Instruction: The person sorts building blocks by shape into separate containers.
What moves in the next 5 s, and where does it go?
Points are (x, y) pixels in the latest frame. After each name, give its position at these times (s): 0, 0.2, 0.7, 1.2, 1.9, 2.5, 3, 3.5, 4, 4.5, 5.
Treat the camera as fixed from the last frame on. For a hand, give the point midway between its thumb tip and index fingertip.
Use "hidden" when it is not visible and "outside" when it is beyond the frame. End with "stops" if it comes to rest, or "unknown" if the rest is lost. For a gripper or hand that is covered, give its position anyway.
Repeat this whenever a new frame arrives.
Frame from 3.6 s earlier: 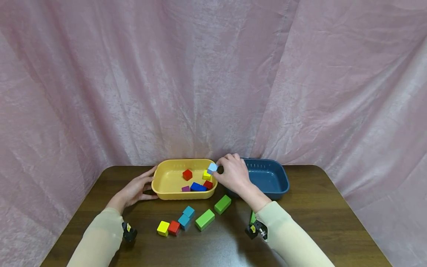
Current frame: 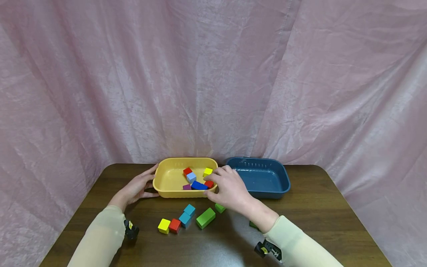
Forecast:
yellow cube: (164, 226) (164, 226) (164, 226) (164, 226) (164, 226) (164, 226) (164, 225) (163, 224) (163, 220) (165, 213) (169, 205)

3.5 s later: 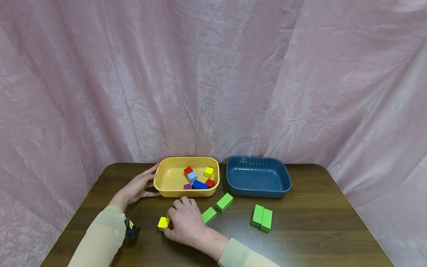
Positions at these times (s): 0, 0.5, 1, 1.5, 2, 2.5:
yellow cube: (163, 223) (164, 220) (166, 213) (170, 205) (173, 198) (184, 183)
right hand: (166, 224) (166, 219) (169, 213) (172, 204) (176, 198) (184, 184)

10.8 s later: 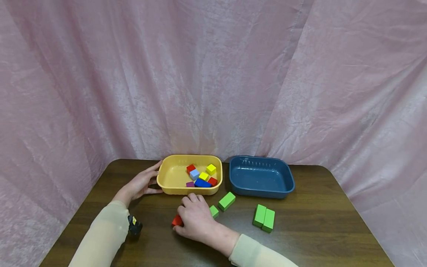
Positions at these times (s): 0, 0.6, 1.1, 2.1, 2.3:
red cube: (177, 221) (176, 221) (176, 219) (178, 202) (181, 193)
right hand: (176, 222) (175, 220) (174, 219) (177, 201) (179, 195)

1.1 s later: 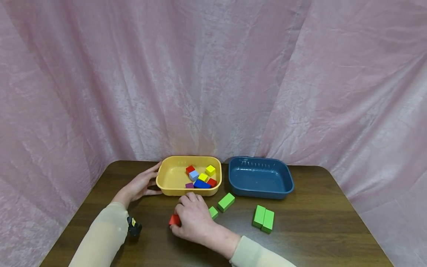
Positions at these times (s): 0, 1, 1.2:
red cube: (175, 220) (178, 202) (180, 194)
right hand: (173, 220) (176, 202) (178, 196)

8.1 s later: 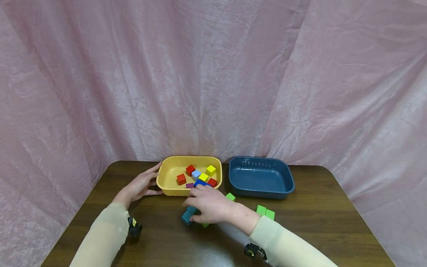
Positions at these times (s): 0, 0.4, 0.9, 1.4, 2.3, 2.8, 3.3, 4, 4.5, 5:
teal cube: (187, 217) (187, 217) (187, 217) (186, 219) (186, 219) (184, 218) (184, 210) (184, 194) (188, 182) (189, 173)
right hand: (185, 213) (184, 217) (184, 218) (184, 218) (185, 218) (183, 217) (183, 208) (184, 193) (189, 182) (190, 174)

